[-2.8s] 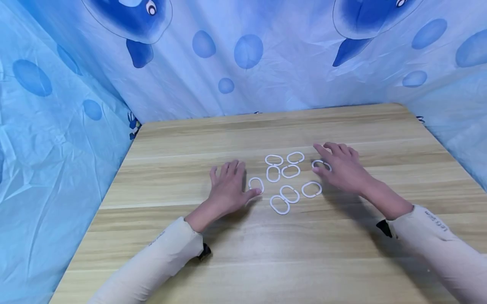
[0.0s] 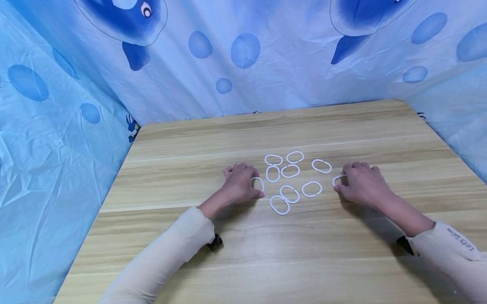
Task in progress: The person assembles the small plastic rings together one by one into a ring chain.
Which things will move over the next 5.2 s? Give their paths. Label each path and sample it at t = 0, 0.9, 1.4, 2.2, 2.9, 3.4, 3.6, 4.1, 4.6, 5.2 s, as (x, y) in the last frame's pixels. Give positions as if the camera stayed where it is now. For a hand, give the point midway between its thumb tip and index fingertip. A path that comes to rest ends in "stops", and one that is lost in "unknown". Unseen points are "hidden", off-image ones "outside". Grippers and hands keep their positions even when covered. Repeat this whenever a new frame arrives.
white plastic ring: (257, 185) (261, 176) (268, 172) (273, 168) (273, 169) (274, 167) (277, 167) (276, 164) (276, 165) (274, 168)
white plastic ring: (341, 182) (323, 172) (309, 170) (287, 173) (281, 175) (281, 174) (285, 173) (284, 178) (282, 167) (278, 160)
left hand: (256, 187) (263, 176) (266, 171) (269, 165) (268, 162) (269, 163) (273, 167) (270, 165) (272, 168) (265, 163)
right hand: (338, 182) (318, 172) (304, 169) (282, 174) (276, 176) (277, 173) (276, 169) (279, 165) (276, 164) (285, 158)

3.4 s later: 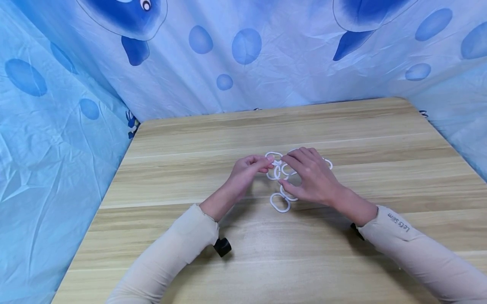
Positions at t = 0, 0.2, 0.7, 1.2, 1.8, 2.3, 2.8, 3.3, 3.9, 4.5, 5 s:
white plastic ring: (282, 172) (285, 171) (285, 176) (283, 165) (279, 158) (276, 158) (275, 159) (274, 158) (275, 158) stops
white plastic ring: (323, 164) (323, 164) (323, 164) (323, 164) (323, 164) (323, 164) (323, 164) (323, 164) (323, 164) (324, 163) (316, 156)
right hand: (278, 170) (277, 167) (280, 163) (277, 162) (286, 156) (303, 152) (316, 157) (320, 163) (319, 165) (317, 164) (310, 157)

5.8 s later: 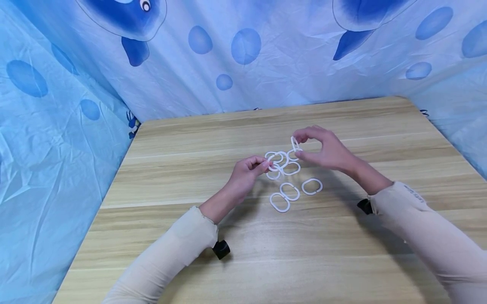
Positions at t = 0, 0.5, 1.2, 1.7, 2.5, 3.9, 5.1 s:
white plastic ring: (278, 169) (278, 170) (280, 171) (278, 171) (275, 175) (278, 175) (271, 179)
white plastic ring: (279, 160) (279, 160) (277, 162) (276, 163) (276, 164) (270, 171) (270, 169)
white plastic ring: (295, 145) (286, 142) (273, 150) (272, 151) (273, 156) (270, 156) (265, 154)
left hand: (267, 165) (267, 165) (269, 164) (267, 164) (268, 163) (265, 157) (256, 157)
right hand: (291, 146) (282, 141) (271, 149) (269, 151) (268, 155) (265, 157) (288, 142)

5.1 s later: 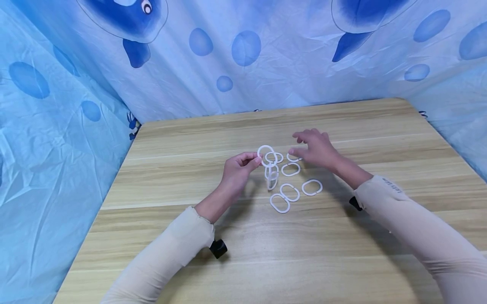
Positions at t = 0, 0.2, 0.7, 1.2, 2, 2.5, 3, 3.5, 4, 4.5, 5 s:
white plastic ring: (295, 155) (295, 155) (295, 155) (293, 157) (291, 157) (291, 157) (292, 140) (293, 134) (291, 133) (284, 136) (278, 141)
right hand: (288, 144) (289, 147) (286, 152) (288, 161) (285, 153) (287, 157) (289, 140) (289, 134) (286, 131) (279, 136) (274, 141)

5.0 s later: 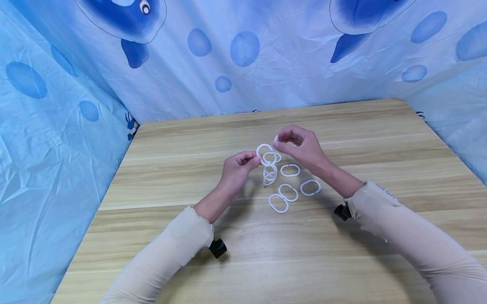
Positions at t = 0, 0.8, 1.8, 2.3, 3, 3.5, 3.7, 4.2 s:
white plastic ring: (277, 141) (272, 146) (266, 149) (265, 147) (262, 149) stops
right hand: (272, 141) (267, 144) (262, 146) (269, 142) (282, 146) (284, 158) (284, 166) (282, 171)

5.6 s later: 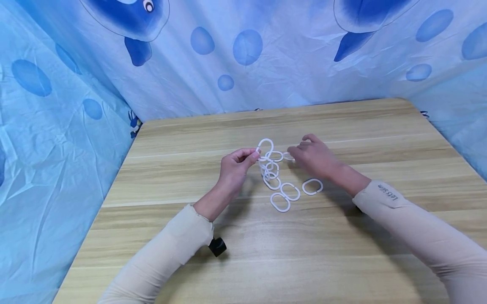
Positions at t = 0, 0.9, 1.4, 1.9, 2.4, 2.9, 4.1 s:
white plastic ring: (265, 161) (267, 163) (267, 162) (270, 163) (270, 164) (269, 164) (272, 168)
white plastic ring: (265, 149) (267, 150) (267, 150) (269, 151) (269, 153) (269, 155) (270, 162)
white plastic ring: (290, 157) (288, 141) (287, 135) (277, 135) (268, 139) (265, 146) (269, 155)
right hand: (290, 155) (289, 135) (287, 129) (277, 128) (268, 133) (263, 142) (262, 150)

